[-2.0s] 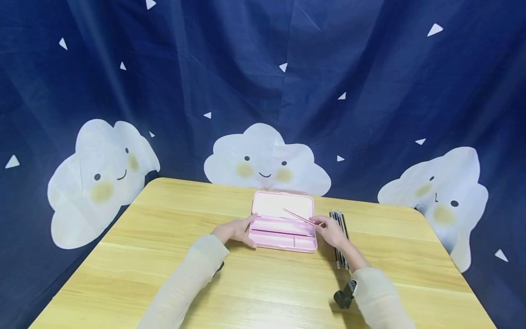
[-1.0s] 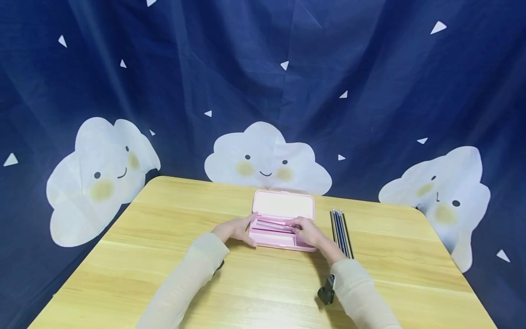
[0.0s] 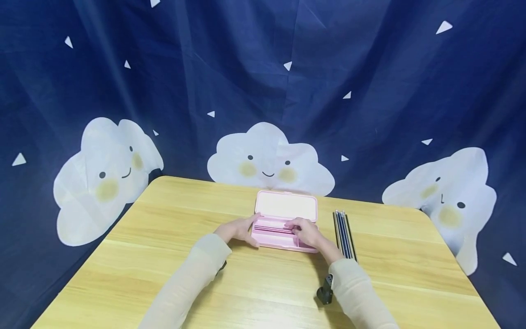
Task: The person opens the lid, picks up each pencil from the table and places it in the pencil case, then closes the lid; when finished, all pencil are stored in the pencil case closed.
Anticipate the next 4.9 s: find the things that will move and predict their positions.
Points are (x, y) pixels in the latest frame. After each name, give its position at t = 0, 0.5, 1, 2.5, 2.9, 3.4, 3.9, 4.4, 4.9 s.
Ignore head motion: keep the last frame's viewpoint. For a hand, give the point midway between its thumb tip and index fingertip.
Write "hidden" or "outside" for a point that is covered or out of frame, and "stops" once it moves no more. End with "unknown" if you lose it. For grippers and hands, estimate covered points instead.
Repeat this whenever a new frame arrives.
right hand: (288, 231) (289, 228) (295, 229) (331, 227) (343, 230) (350, 239) (356, 240) (356, 238) (357, 234)

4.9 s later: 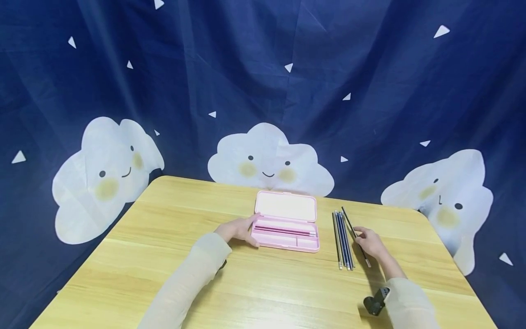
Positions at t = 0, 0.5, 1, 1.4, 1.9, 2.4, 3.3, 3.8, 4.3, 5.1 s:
dark gray pencil: (356, 237) (350, 229) (334, 222) (320, 223) (312, 222) (303, 222) (289, 223) (286, 224) stops
right hand: (356, 234) (350, 228) (336, 225) (324, 227) (315, 226) (306, 227) (291, 225) stops

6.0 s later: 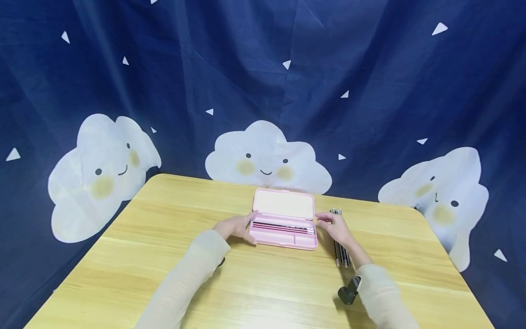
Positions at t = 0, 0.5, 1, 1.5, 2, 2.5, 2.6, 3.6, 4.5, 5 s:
yellow pencil: hidden hidden (346, 238) (347, 237) (352, 236) (351, 233) (351, 233) (335, 219) (313, 220) (299, 220)
right hand: (316, 219) (331, 220) (342, 225) (345, 232) (351, 233) (350, 233) (350, 232) (334, 219) (314, 222) (302, 223)

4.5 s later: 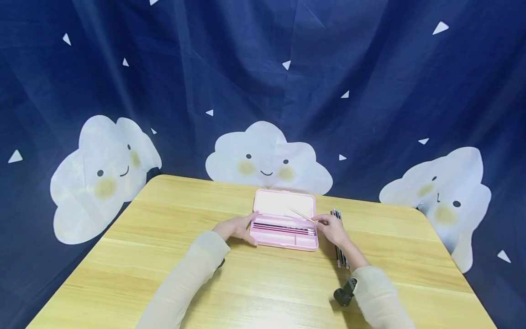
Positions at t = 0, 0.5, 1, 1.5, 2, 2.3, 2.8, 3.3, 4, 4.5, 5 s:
yellow pencil: (314, 221) (300, 221) (289, 221) (284, 223) stops
right hand: (314, 222) (303, 224) (294, 225) (289, 226) (287, 225) (284, 224) (283, 224) (284, 225) (298, 224) (310, 223) (324, 224)

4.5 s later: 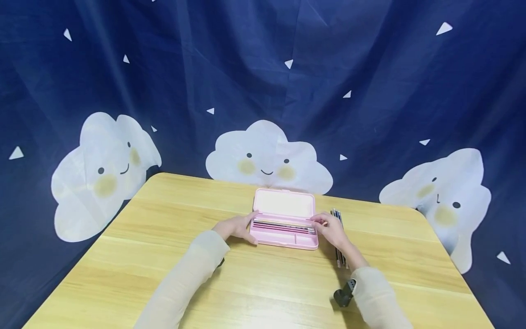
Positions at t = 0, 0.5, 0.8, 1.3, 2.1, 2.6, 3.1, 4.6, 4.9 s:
glossy black pencil: hidden hidden hidden (345, 238) (347, 238) (351, 239) (351, 239) (344, 222) (337, 219)
right hand: (310, 223) (325, 224) (334, 225) (344, 230) (345, 232) (350, 231) (349, 233) (345, 223) (337, 221)

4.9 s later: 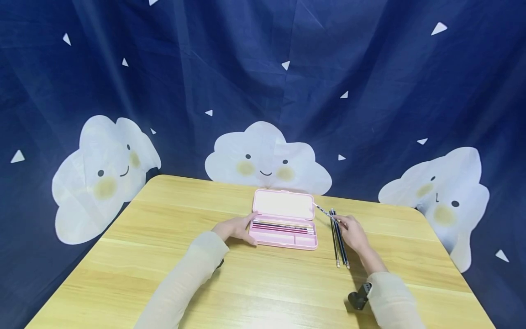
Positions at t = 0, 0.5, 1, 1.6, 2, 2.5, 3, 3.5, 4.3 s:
glossy black pencil: (335, 218) (322, 221) (310, 223) (291, 227) (286, 227) stops
right hand: (336, 221) (322, 221) (308, 224) (290, 227) (286, 229) (283, 230) (282, 230) (284, 230) (301, 225)

